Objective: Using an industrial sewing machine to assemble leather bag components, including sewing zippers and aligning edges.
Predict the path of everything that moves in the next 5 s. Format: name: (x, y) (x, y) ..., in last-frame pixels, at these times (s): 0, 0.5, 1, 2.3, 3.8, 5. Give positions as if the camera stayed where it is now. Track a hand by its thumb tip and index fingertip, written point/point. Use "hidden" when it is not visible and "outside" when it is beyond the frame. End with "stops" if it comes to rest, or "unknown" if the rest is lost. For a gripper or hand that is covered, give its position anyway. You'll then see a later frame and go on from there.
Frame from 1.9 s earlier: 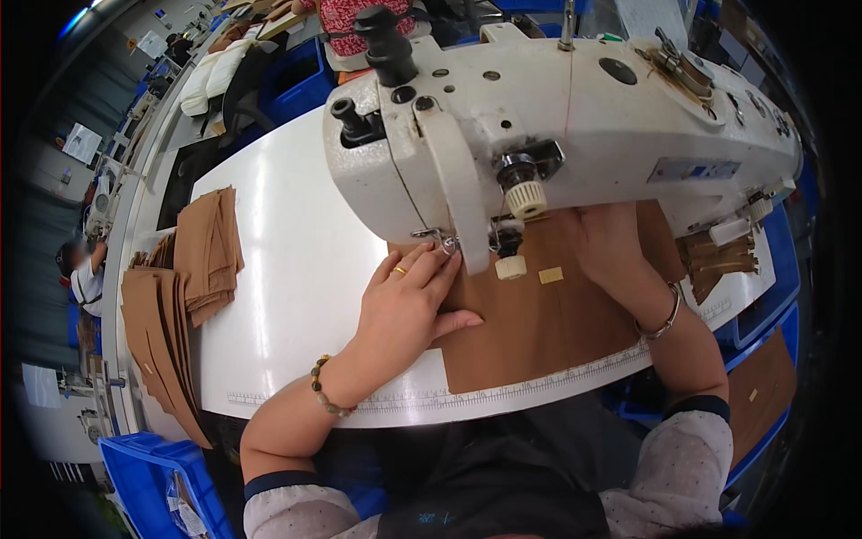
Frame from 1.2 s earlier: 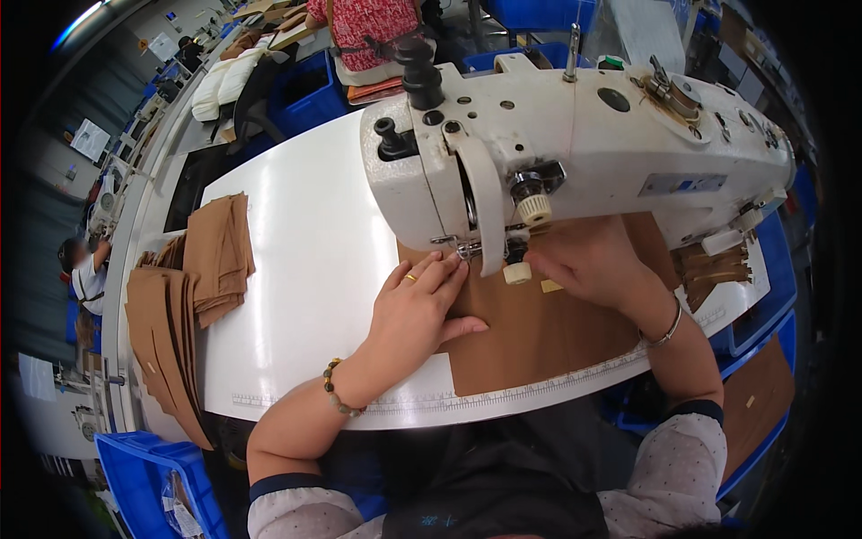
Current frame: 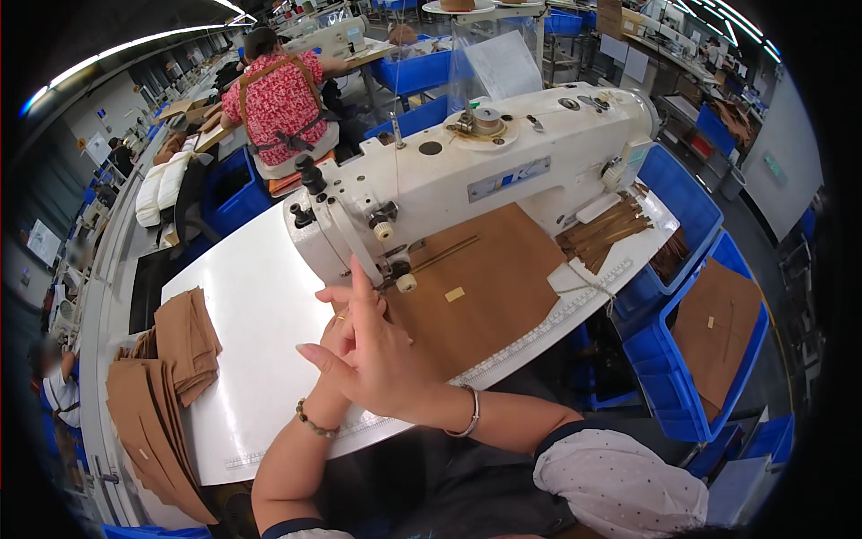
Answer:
brown bag panel with sewn zipper: hidden hidden (449, 283) (460, 371) (420, 390) (473, 509)
red-handled thread snips: hidden hidden hidden (514, 236) (421, 297) (538, 241)
right hand: (295, 348)/(362, 248) (307, 344)/(360, 257) (325, 353)/(335, 321) (528, 253)/(520, 241) (430, 311)/(417, 300) (520, 451)/(517, 444)

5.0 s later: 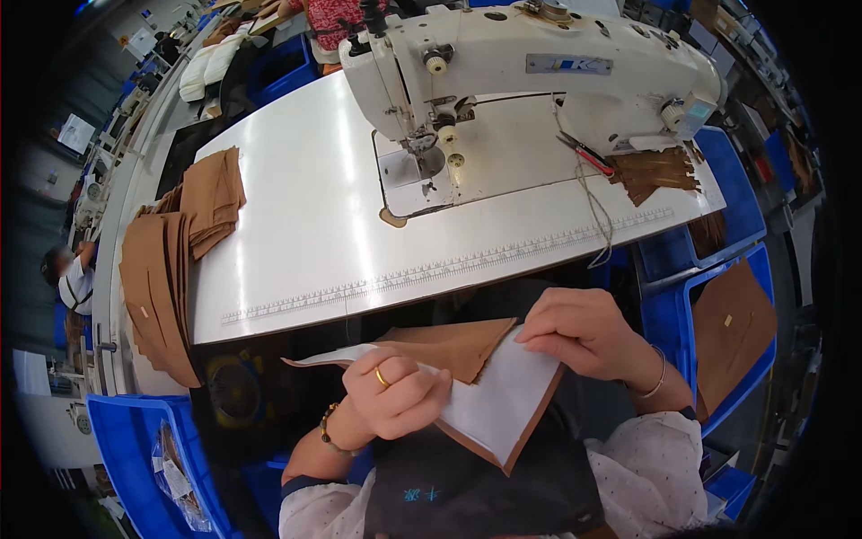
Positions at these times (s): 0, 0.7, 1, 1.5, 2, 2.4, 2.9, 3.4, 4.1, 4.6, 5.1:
brown bag panel with sewn zipper: (465, 384) (475, 483) (474, 461) (483, 350) (627, 320) (755, 321) (742, 300) stops
brown zipper with gold teeth: hidden hidden hidden hidden hidden hidden hidden hidden (492, 239) (462, 245) (448, 248)
left hand: (432, 382)/(442, 382) (446, 446)/(456, 449) (456, 431)/(462, 426) (477, 330)/(478, 307) (404, 265)/(406, 235) (360, 250)/(352, 230) (373, 259)/(365, 240) (378, 266)/(370, 244) (399, 180)/(401, 154) (396, 199)/(409, 168) (408, 211)/(415, 180)
right hand: (526, 349)/(525, 339) (505, 420)/(514, 440) (505, 394)/(531, 419) (566, 362)/(530, 280) (676, 322)/(677, 289) (745, 381)/(749, 377) (683, 260)/(683, 260) (687, 188)/(684, 179) (497, 231)/(483, 221) (460, 238)/(449, 228) (460, 241)/(444, 231)

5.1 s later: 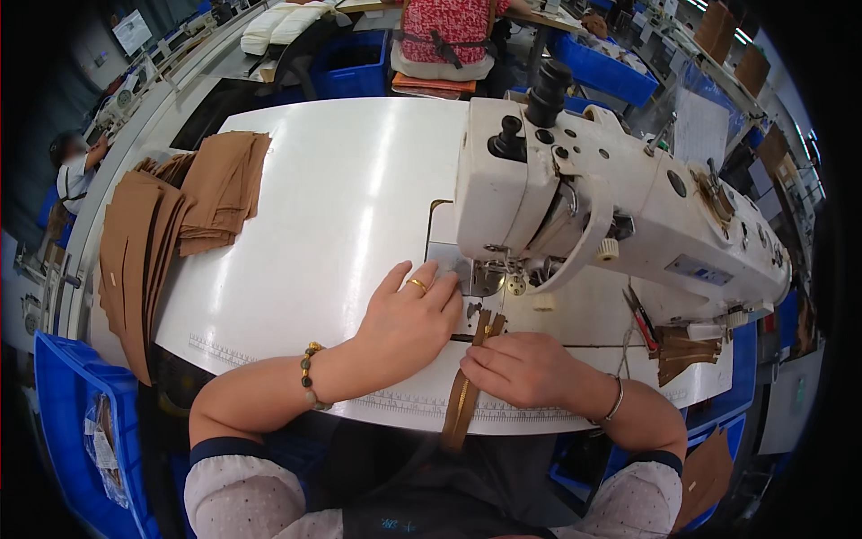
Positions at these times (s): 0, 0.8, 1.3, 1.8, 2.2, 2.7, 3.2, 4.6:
brown zipper with gold teeth: (469, 380) (471, 387) (471, 381) (478, 387) (479, 400) (502, 366) (510, 364) (518, 351)
small brown pocket lining piece: hidden hidden (229, 176) (313, 205) (423, 375) (452, 363) (469, 368) (482, 360)
left hand: (439, 315)/(461, 282) (430, 249)/(442, 227) (213, 184)/(213, 191) (274, 199)/(290, 191) (391, 348)/(376, 326) (419, 319)/(430, 303) (441, 339)/(468, 295) (456, 330)/(468, 279)
right hand: (484, 375)/(473, 362) (479, 388)/(470, 379) (479, 374)/(471, 368) (487, 369)/(479, 360) (484, 360)/(463, 338) (500, 328)/(476, 305) (505, 325)/(485, 309) (500, 305)/(488, 285)

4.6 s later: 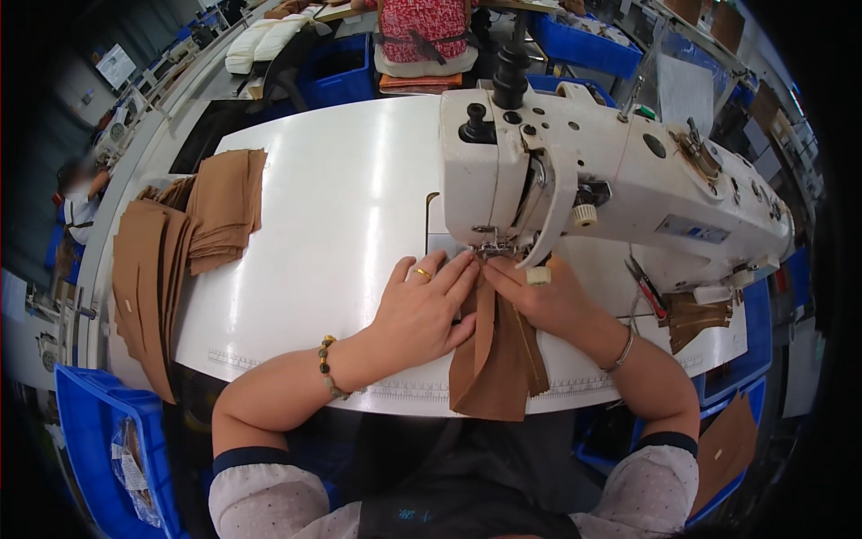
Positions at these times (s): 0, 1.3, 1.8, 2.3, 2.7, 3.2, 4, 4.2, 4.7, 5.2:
brown zipper with gold teeth: (527, 331) hidden (484, 337) stops
small brown pocket lining piece: (492, 344) (501, 342) (510, 338) (510, 337) (510, 340) (509, 343) stops
left hand: (463, 317)/(470, 266) (477, 323)/(475, 269) (466, 341)/(469, 274) (453, 348)/(469, 295) (459, 349)/(473, 290) (463, 348)/(465, 291) (460, 350)/(464, 291) (464, 357)/(467, 292) (459, 360)/(468, 286) (462, 363)/(477, 285)
right hand: (504, 289)/(490, 270) (496, 429)/(486, 406) (493, 336)/(480, 318) (496, 341)/(481, 325) (493, 330)/(477, 314) (496, 320)/(483, 297) (492, 336)/(483, 299) (494, 335)/(485, 301) (492, 348)/(483, 300) (496, 356)/(488, 298)

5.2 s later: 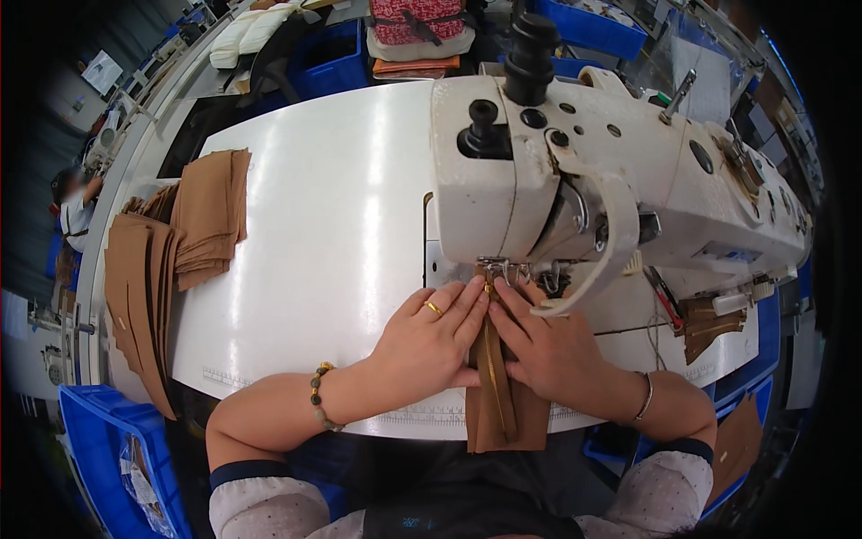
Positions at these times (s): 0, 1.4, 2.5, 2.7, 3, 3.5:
small brown pocket lining piece: (515, 361) (523, 342) (522, 356) stops
left hand: (467, 377)/(482, 295) (463, 401)/(481, 366) (469, 424)/(488, 396) (470, 425)/(489, 398) (473, 427)/(490, 403) (472, 431)/(491, 407)
right hand: (503, 368)/(495, 309) (491, 433)/(485, 423) (496, 350)/(497, 309) (491, 346)/(487, 295) (492, 352)/(490, 298) (491, 370)/(487, 304)

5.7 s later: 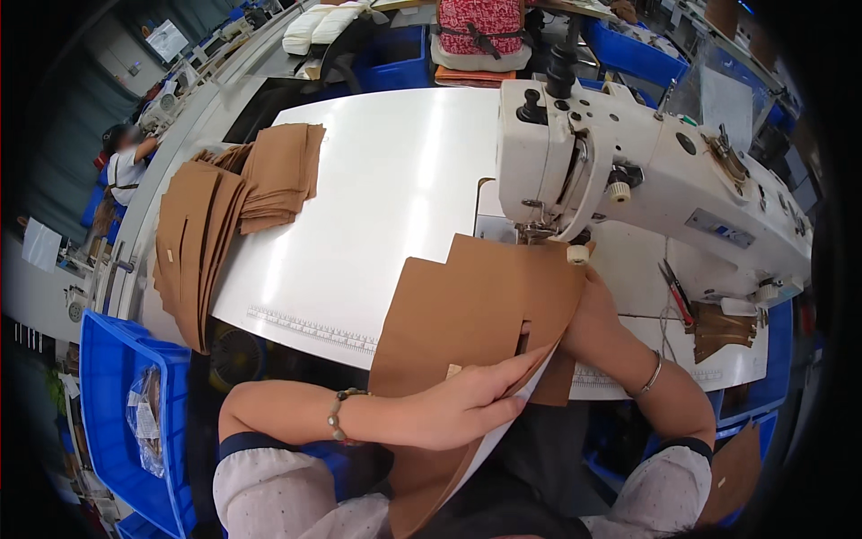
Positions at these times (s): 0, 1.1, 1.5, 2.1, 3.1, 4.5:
brown zipper with gold teeth: hidden (506, 377) (509, 364) (518, 323) stops
small brown pocket lining piece: (555, 377) (564, 382) (563, 383) (570, 379) hidden (569, 360)
brown bag panel with zipper slot: (465, 357) (478, 364) (479, 351) (483, 325) stops
left hand: (516, 403)/(541, 337) (498, 297)/(516, 259) (501, 282)/(513, 248) (502, 243)/(505, 211) (508, 300)/(518, 258) (509, 298)/(517, 264)
right hand: (530, 321)/(528, 281) (539, 316)/(527, 285) (540, 320)/(527, 286) (541, 326)/(521, 282) (542, 322)/(523, 283) (576, 298)/(579, 288)

